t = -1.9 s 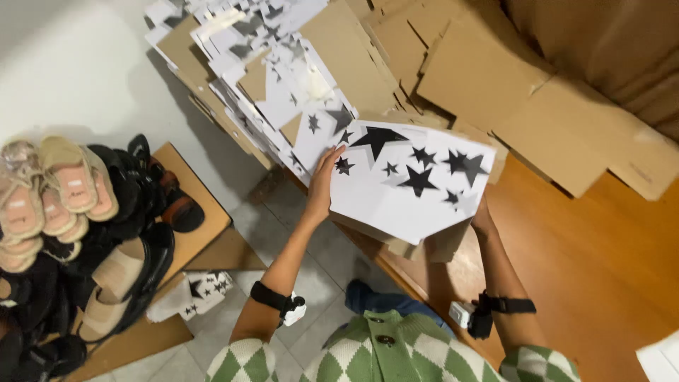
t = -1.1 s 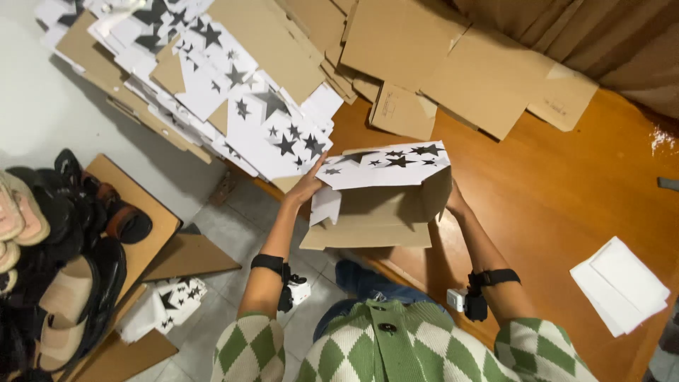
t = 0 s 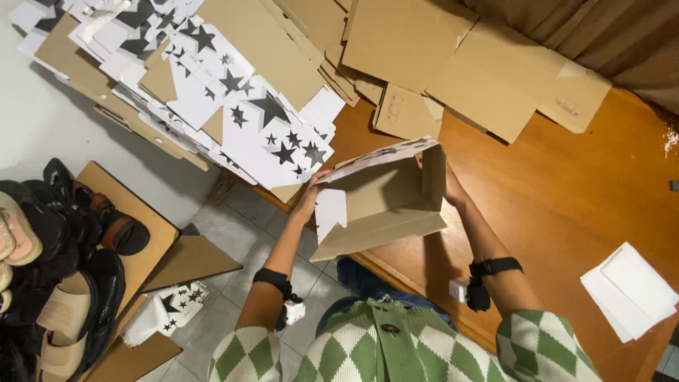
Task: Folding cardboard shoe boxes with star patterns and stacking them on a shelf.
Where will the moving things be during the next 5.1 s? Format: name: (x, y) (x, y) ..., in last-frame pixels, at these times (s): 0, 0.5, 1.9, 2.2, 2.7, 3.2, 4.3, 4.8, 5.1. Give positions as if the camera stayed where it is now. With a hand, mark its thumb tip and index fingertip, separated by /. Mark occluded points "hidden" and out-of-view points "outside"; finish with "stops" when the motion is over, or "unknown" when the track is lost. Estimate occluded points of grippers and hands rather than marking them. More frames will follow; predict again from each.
white cardboard shoe box with black stars: (380, 197) (377, 194) (383, 205) (374, 193) (368, 180) (359, 181) (369, 176) stops
left hand: (323, 182)/(329, 173) (324, 186)/(328, 174) (341, 197)/(315, 162) (337, 205)/(318, 166) (306, 182)/(309, 185) (303, 187)/(307, 188) (324, 184)/(314, 159) (330, 184)/(325, 162) (329, 184)/(327, 164)
right hand: (436, 158)/(428, 151) (431, 142)/(426, 129) (427, 170)/(441, 135) (407, 181)/(419, 137) (431, 153)/(436, 123) (399, 215)/(393, 192) (394, 186)/(392, 158) (375, 191)/(374, 153) (376, 191)/(376, 169)

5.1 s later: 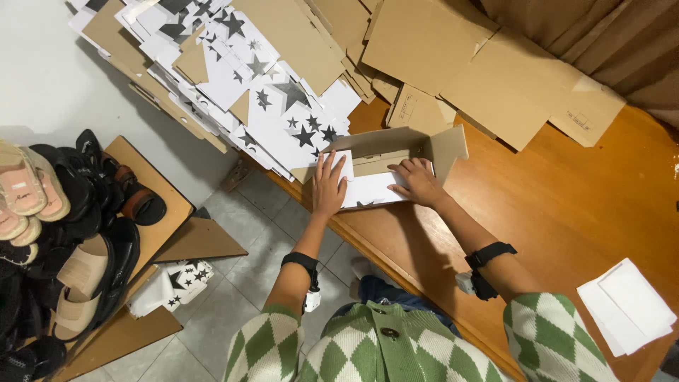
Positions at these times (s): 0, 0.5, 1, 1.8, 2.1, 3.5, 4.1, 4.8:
left hand: (344, 178)/(344, 157) (342, 174)/(330, 156) (346, 175)/(337, 153) (361, 186)/(355, 143) (360, 184)/(355, 145) (351, 179)/(350, 159) (356, 180)/(349, 159) (312, 146)/(322, 152)
right hand: (390, 188)/(391, 167) (390, 195)/(393, 175) (395, 188)/(394, 167) (427, 184)/(418, 159) (418, 186)/(411, 166) (409, 172)/(404, 155) (405, 171)/(402, 156) (457, 130)/(438, 136)

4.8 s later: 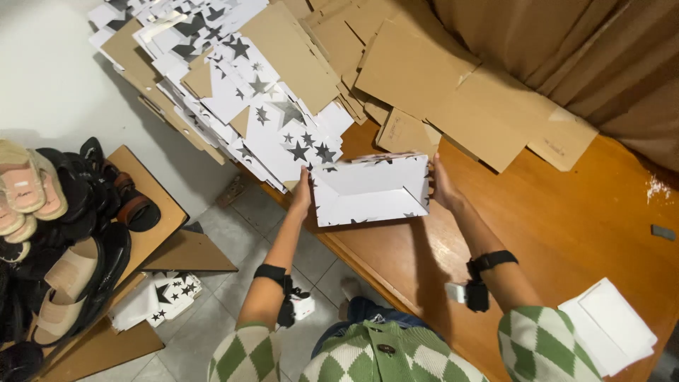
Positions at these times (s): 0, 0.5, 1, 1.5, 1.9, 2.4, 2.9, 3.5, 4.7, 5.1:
white cardboard shoe box with black stars: (370, 191) (368, 183) (372, 192) (371, 178) (372, 184) (378, 179) (374, 177) (370, 173) (363, 184) (360, 182)
left hand: (304, 168)/(313, 175) (332, 213)/(316, 186) (332, 205)/(331, 188) (340, 186)/(333, 157) (337, 174)/(337, 162) (347, 227)/(362, 192) (350, 189)/(356, 171) (343, 223)/(329, 175) (340, 212)/(324, 189) (333, 210)/(299, 183)
right hand: (438, 155)/(422, 160) (414, 206)/(418, 183) (419, 198)/(412, 177) (398, 184)/(393, 151) (402, 170)/(396, 158) (400, 211)/(384, 203) (402, 188)/(395, 178) (413, 181)/(417, 160) (389, 192)/(396, 177) (382, 204)/(385, 184)

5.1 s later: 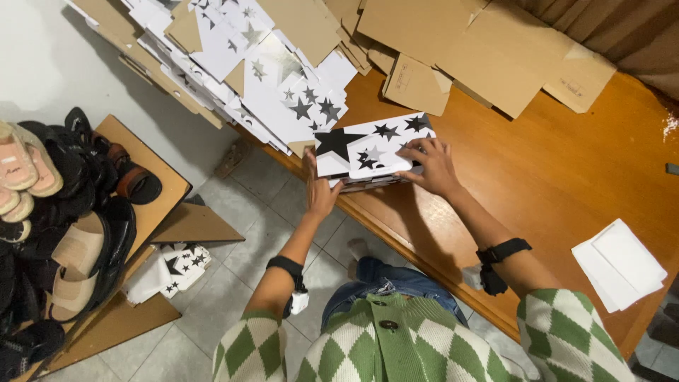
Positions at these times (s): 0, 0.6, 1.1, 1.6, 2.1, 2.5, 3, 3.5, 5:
left hand: (344, 181)/(308, 152) (357, 194)/(364, 175) (361, 199)/(368, 184) (357, 193)/(368, 176) (355, 193)/(361, 171) (352, 178)/(355, 161) (347, 178)/(352, 164) (347, 187)/(349, 157) (345, 146)/(342, 129)
right hand: (398, 175)/(400, 153) (392, 173)/(399, 160) (391, 178)/(397, 164) (398, 174)/(395, 163) (398, 182)/(395, 168) (397, 182)/(393, 170) (397, 180)/(390, 172) (400, 182)/(394, 170) (407, 140)/(408, 123)

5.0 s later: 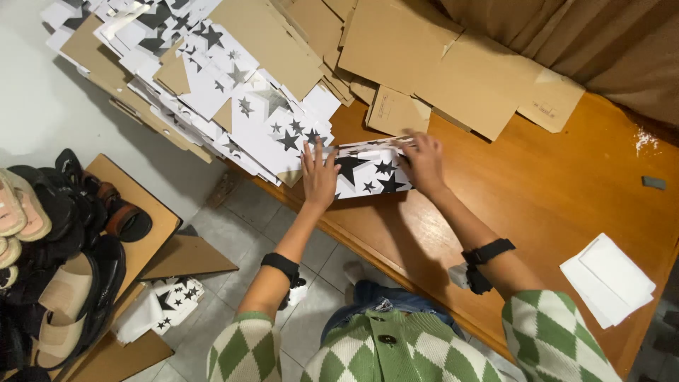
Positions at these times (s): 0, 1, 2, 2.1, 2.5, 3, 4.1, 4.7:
white cardboard shoe box with black stars: (369, 169) (383, 163) (385, 165) (386, 166) (386, 160) (372, 160) (389, 189) outside
left hand: (339, 166)/(335, 150) (367, 175)/(356, 142) (368, 175)/(358, 146) (368, 178)/(359, 148) (370, 174)/(361, 144) (346, 183)/(334, 158) (402, 244)/(378, 212) outside
right hand: (399, 155)/(398, 140) (375, 153)/(376, 148) (383, 152)/(390, 148) (391, 153)/(390, 147) (394, 152)/(394, 146) (413, 170)/(409, 161) (431, 232)/(417, 199) outside

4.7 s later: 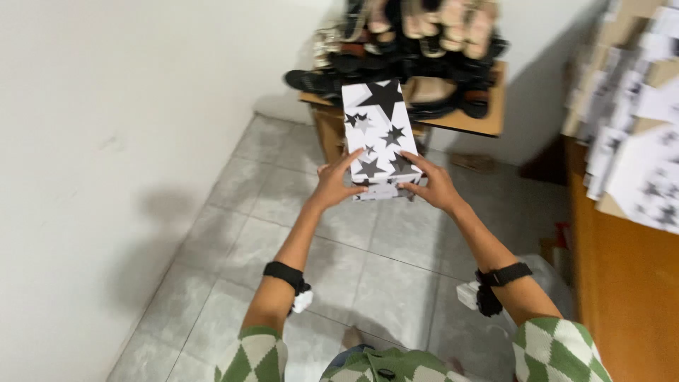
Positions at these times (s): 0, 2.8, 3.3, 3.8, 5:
white cardboard shoe box with black stars: (380, 136) outside hidden hidden hidden
left hand: (369, 194)/(362, 150) outside outside outside (419, 219)/(428, 219)

